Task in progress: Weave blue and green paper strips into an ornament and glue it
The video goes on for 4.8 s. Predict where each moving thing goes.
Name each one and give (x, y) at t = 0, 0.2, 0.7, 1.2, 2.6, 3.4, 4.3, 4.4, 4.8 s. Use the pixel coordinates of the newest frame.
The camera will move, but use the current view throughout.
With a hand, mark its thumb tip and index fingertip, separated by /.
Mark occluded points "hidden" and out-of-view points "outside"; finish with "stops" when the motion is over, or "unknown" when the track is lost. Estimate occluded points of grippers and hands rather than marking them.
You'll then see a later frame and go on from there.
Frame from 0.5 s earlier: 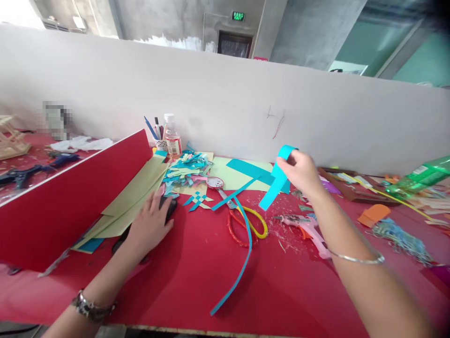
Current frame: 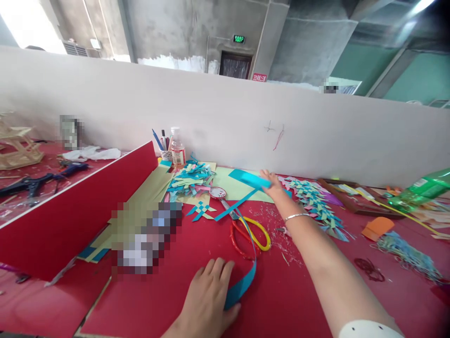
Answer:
long blue paper strip: (252, 270) (265, 263) (253, 269) (240, 288) (227, 278) stops
wide blue paper strip: (251, 179) (257, 189) stops
left hand: (235, 303)/(232, 266) (222, 293)/(229, 281) (215, 274)/(215, 279) (216, 281)/(220, 281) (216, 284)/(207, 291) (209, 281)/(201, 289) (203, 280)/(196, 285) (203, 280)/(196, 284) (198, 276)/(202, 272)
right hand: (256, 184)/(257, 179) (260, 192)/(261, 187) (268, 209)/(261, 209) (248, 291)/(242, 297) (230, 282)/(233, 286) (230, 280)/(236, 283) (230, 278)/(236, 279) stops

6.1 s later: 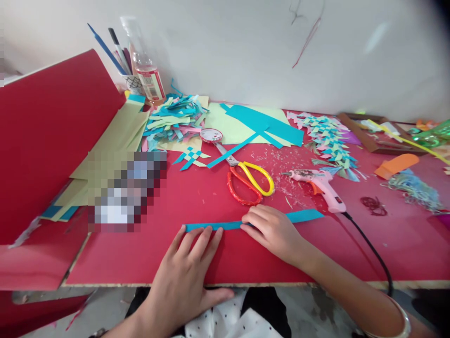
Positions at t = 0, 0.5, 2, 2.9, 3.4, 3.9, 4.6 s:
left hand: (234, 291)/(221, 232) (224, 287)/(214, 231) (242, 282)/(233, 227) (241, 278)/(233, 226) (241, 277)/(232, 226) (240, 275)/(231, 226) (243, 277)/(232, 226)
right hand: (242, 224)/(245, 228) (244, 224)/(249, 227) (263, 223)/(266, 223) (275, 222)/(281, 223) (298, 221)/(302, 224) (302, 219)/(308, 225) (311, 220)/(309, 214)

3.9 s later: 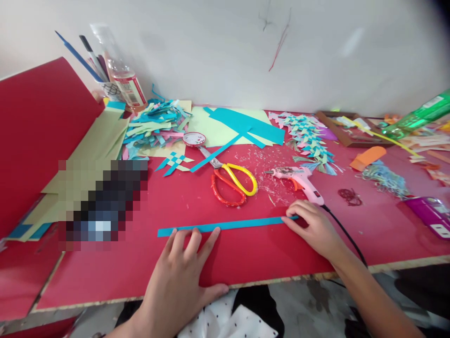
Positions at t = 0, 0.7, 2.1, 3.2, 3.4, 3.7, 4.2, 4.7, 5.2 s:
long blue paper strip: (231, 225) (229, 224) (217, 224) (203, 224) (201, 229) (214, 222) (211, 221) (213, 219) (239, 206)
left hand: (226, 279)/(216, 229) (229, 280)/(217, 229) (212, 226)/(205, 247) (178, 229)/(174, 255) (185, 232)/(182, 252) (205, 226)/(204, 228) (197, 219)/(193, 230) (172, 215)/(172, 225) (128, 197)/(127, 205)
right hand: (285, 217)/(291, 222) (293, 216)/(291, 210) (216, 224)/(213, 229) (254, 205)/(241, 194) (227, 216)/(224, 224) (213, 214)/(210, 218) (214, 218)/(213, 226) (229, 214)/(240, 226) (267, 202)/(275, 213)

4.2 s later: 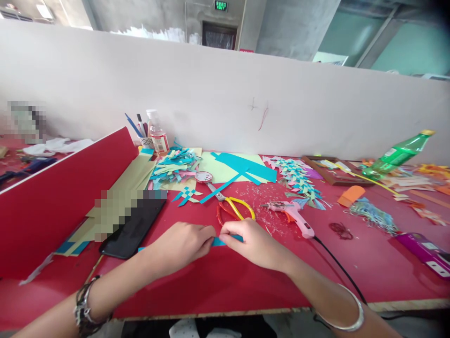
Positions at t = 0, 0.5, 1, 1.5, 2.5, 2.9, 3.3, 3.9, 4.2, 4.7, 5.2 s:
long blue paper strip: (219, 241) (220, 240) (240, 230) (226, 236) (200, 231) (209, 235) (209, 243) (218, 253) (224, 251) (216, 256) (216, 254)
left hand: (208, 239)/(204, 249) (188, 236)/(187, 245) (157, 220)/(154, 227) (218, 238)/(211, 258) (193, 235)/(183, 241) (203, 238)/(197, 237) (203, 246)/(208, 238) (211, 254)/(209, 256) (202, 258)/(202, 260) (203, 259)/(199, 260) (194, 253)/(188, 257)
right hand: (221, 237)/(220, 246) (232, 234)/(241, 246) (261, 227)/(269, 237) (230, 234)/(226, 239) (268, 217)/(263, 211) (233, 242)/(231, 236) (229, 248)/(225, 248) (228, 258)/(223, 257) (242, 254)/(243, 262) (220, 255)/(223, 260) (220, 253)/(224, 258)

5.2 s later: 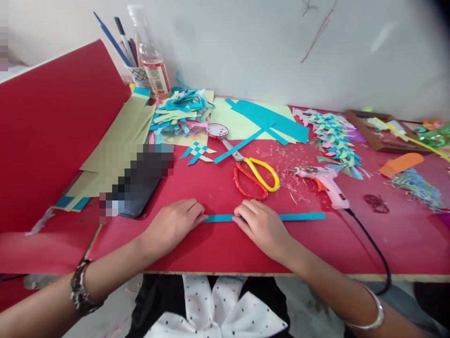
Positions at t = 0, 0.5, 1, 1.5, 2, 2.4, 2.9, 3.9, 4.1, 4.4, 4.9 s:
long blue paper strip: (231, 218) (263, 218) (268, 216) (268, 215) (266, 214) (271, 216) (249, 219) stops
left hand: (206, 216)/(199, 218) (201, 223)/(199, 222) (198, 220)/(192, 218) (196, 217)/(193, 216) (210, 261)/(213, 225) (210, 262)/(213, 223) (223, 270)/(224, 222) (231, 271)/(223, 222) (230, 271)/(223, 222) stops
right hand: (235, 217)/(238, 221) (219, 225)/(219, 224) (218, 218)/(224, 221) (218, 217)/(224, 221) (218, 216)/(223, 219) (223, 217)/(227, 220) (238, 218)/(242, 220) (270, 217)/(275, 219) (278, 217)/(282, 219) (290, 216)/(294, 219) (310, 216)/(312, 216)

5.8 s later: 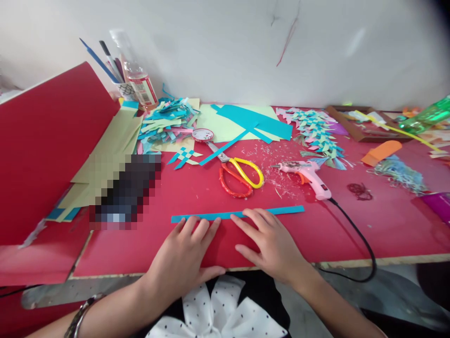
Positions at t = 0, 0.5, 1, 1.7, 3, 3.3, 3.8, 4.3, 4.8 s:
long blue paper strip: (238, 215) (237, 215) (225, 217) (239, 203) (236, 191) (230, 203) (230, 211) (194, 204) (208, 215)
left hand: (224, 265)/(218, 220) (211, 265)/(206, 221) (183, 246)/(178, 224) (227, 204)/(250, 193) (161, 163)/(167, 155) (213, 201)/(197, 218) (222, 214)/(211, 218) (179, 206)/(176, 211) (192, 213)/(196, 219)
right hand: (239, 245)/(233, 217) (277, 233)/(269, 215) (272, 218)/(266, 212) (255, 204)/(247, 194) (276, 192)/(282, 209) (261, 194)/(257, 206) (241, 204)/(238, 214) (298, 185)/(290, 191) (220, 218)/(230, 224)

